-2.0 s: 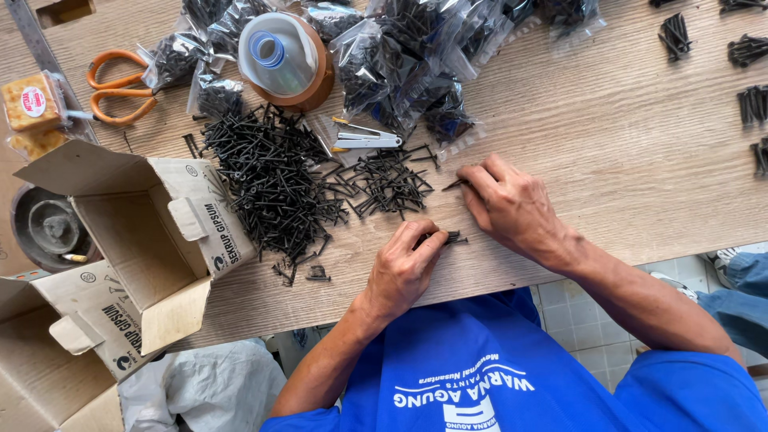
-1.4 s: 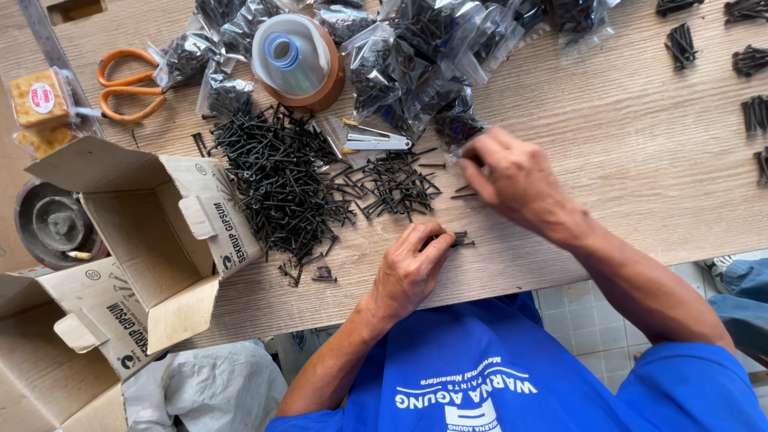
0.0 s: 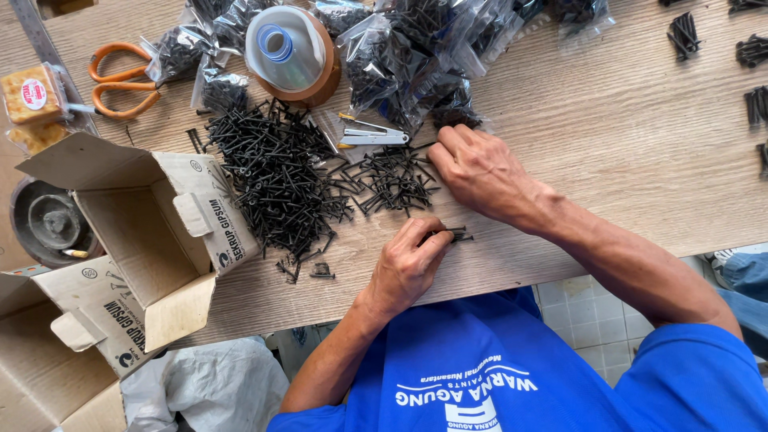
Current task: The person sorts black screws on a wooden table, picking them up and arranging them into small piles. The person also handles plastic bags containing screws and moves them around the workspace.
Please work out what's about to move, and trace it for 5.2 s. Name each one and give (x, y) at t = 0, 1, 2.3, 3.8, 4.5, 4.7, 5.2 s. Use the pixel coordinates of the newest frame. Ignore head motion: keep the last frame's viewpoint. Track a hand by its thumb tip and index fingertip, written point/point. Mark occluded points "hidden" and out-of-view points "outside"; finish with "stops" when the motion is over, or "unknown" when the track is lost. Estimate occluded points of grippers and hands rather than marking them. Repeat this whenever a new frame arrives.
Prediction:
bunch of black screws: (452, 234) (455, 234) (447, 229) (704, 81) (700, 86) stops
left hand: (450, 239)/(451, 236) (449, 240)/(451, 237) (446, 250)/(437, 202) (632, 165)/(662, 113) (617, 169)/(641, 126) (612, 174)/(631, 133) (408, 214)/(415, 190)
right hand: (439, 155)/(448, 161) (488, 178)/(487, 168) (455, 236)/(451, 217) (683, 104)/(691, 65) (716, 75)/(693, 69) (719, 68)/(697, 69) (429, 214)/(422, 178)

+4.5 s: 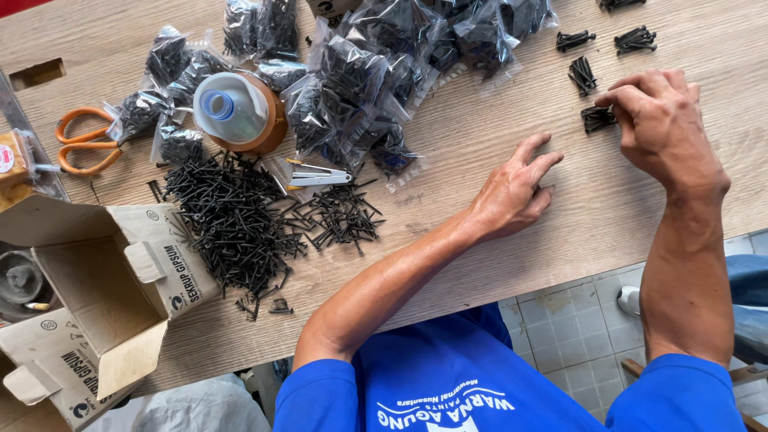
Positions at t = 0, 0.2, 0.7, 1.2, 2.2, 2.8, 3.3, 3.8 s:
bunch of black screws: hidden hidden hidden (404, 212) (411, 219) (414, 230) (420, 238) (420, 240)
left hand: (547, 193)/(561, 154) (542, 198)/(552, 161) (354, 247)/(357, 225) (359, 235)/(360, 218) (395, 238)/(400, 235) (413, 253)/(408, 232) (415, 249)/(412, 225) (410, 243)/(414, 230)
right hand: (617, 107)/(597, 103) (615, 102)/(598, 103) (377, 245)/(365, 212) (416, 217)/(406, 202) (437, 221)/(432, 214) (423, 224)/(422, 215) (430, 255)/(424, 228) (424, 245)/(419, 231)

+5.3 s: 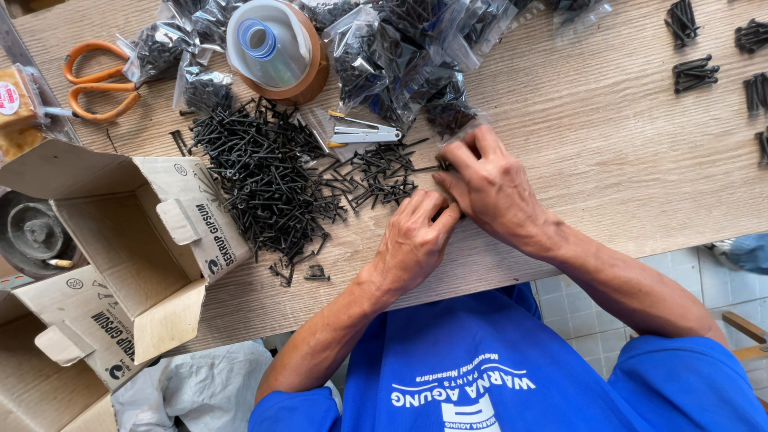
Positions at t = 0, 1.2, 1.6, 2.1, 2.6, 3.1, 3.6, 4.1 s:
bunch of black screws: (458, 211) (465, 213) (462, 206) (467, 210) (471, 209) (469, 209) (494, 211) (564, 179)
left hand: (456, 213)/(455, 212) (455, 216)/(458, 214) (458, 217)/(453, 188) (462, 217)/(464, 196) (464, 217)/(471, 212) (462, 217)/(472, 198) (485, 213)/(496, 209) (550, 192)/(574, 165)
right hand: (436, 173)/(444, 156) (458, 176)/(444, 166) (473, 206)/(452, 181) (486, 192)/(469, 177) (471, 180)/(452, 169) (478, 218)/(463, 185) (499, 213)/(487, 195) (574, 194)/(578, 175)

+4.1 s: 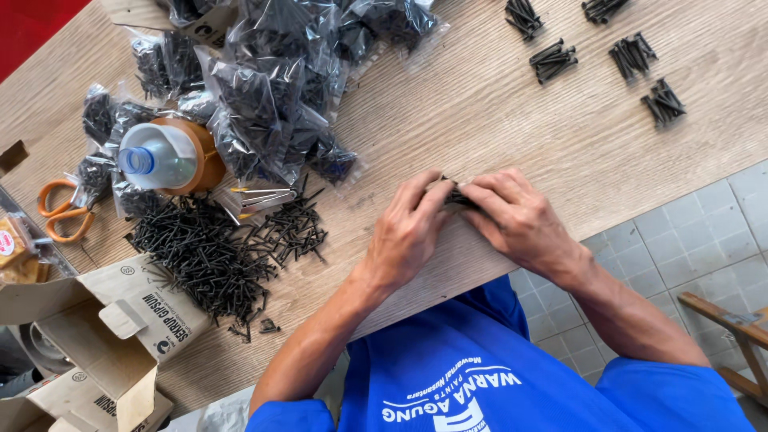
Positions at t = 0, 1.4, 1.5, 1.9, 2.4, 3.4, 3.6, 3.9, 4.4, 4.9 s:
bunch of black screws: (457, 194) (578, 106) stops
bunch of black screws: hidden hidden hidden hidden hidden (365, 232) (357, 234) (360, 236) (361, 244) (357, 263)
left hand: (445, 210)/(450, 184) (545, 149)/(565, 118) (545, 152)/(560, 122) (428, 212)/(435, 193) (300, 258)/(294, 245) (338, 254)/(343, 251) (341, 250)/(344, 237) (344, 249)/(345, 238) (348, 248)/(348, 234) (347, 266)/(354, 261)
right hand: (466, 208)/(461, 191) (568, 110)/(588, 99) (568, 109)/(592, 98) (454, 201)/(449, 186) (322, 246)/(324, 236) (381, 232)/(376, 229) (374, 240)/(372, 234) (378, 237)/(369, 228) (386, 237)/(369, 236) (382, 207)/(379, 202)

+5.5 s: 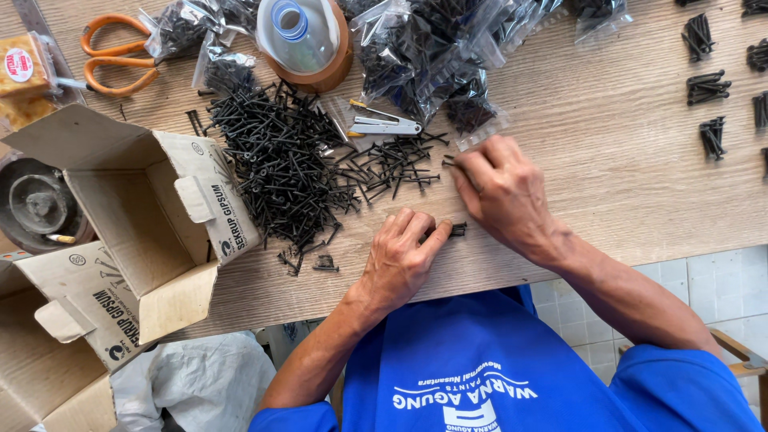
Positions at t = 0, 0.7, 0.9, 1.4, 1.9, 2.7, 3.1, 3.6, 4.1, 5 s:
bunch of black screws: (452, 229) (449, 233) (452, 232) (458, 232) (455, 221) (532, 200) (562, 193) (593, 204) (705, 193) (723, 185)
left hand: (437, 230)/(448, 226) (435, 234)/(445, 231) (439, 234)/(447, 231) (445, 233)/(453, 228) (451, 228)/(446, 205) (518, 209)/(530, 187) (542, 202)/(557, 180) (566, 218)/(580, 201) (688, 210)/(681, 192) (692, 207)/(694, 182)
right hand: (455, 166)/(460, 164) (460, 205)/(464, 199) (465, 205)/(467, 190) (462, 187)/(457, 179) (456, 232)/(454, 214) (539, 210)/(529, 192) (565, 204)/(564, 183) (599, 211)/(599, 193) (715, 203)/(708, 183) (744, 193)/(743, 172)

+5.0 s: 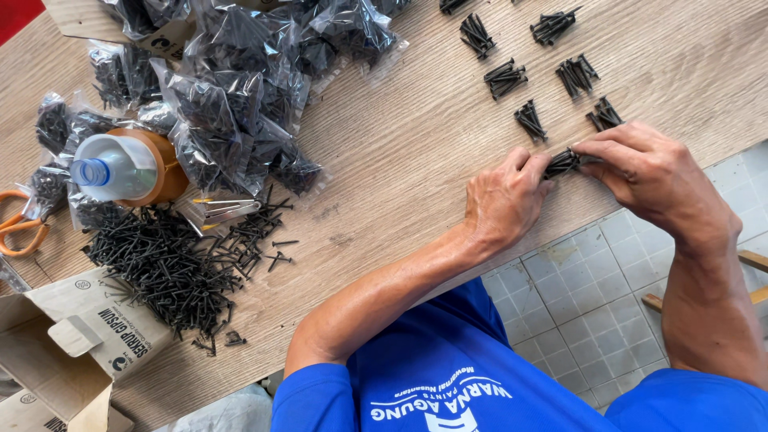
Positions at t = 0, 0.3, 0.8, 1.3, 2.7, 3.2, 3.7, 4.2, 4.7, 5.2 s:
bunch of black screws: hidden hidden hidden hidden (275, 263) (286, 269) (292, 276) (291, 284) (306, 287) (308, 288)
left hand: (553, 186)/(545, 162) (555, 182)/(546, 163) (551, 180)/(545, 170) (545, 176)/(542, 175) (281, 276)/(266, 257) (283, 286)/(289, 277) (284, 285)/(283, 272) (279, 290)/(291, 288) (291, 291)/(305, 291) (295, 290)/(306, 288)
right hand: (586, 163)/(575, 145) (580, 177)/(578, 150) (567, 175)/(571, 147) (565, 176)/(564, 149) (337, 266)/(321, 248) (302, 278)/(285, 263) (303, 272)/(294, 269) (289, 205)/(287, 202) (296, 213)/(297, 212) (337, 246)/(344, 243)

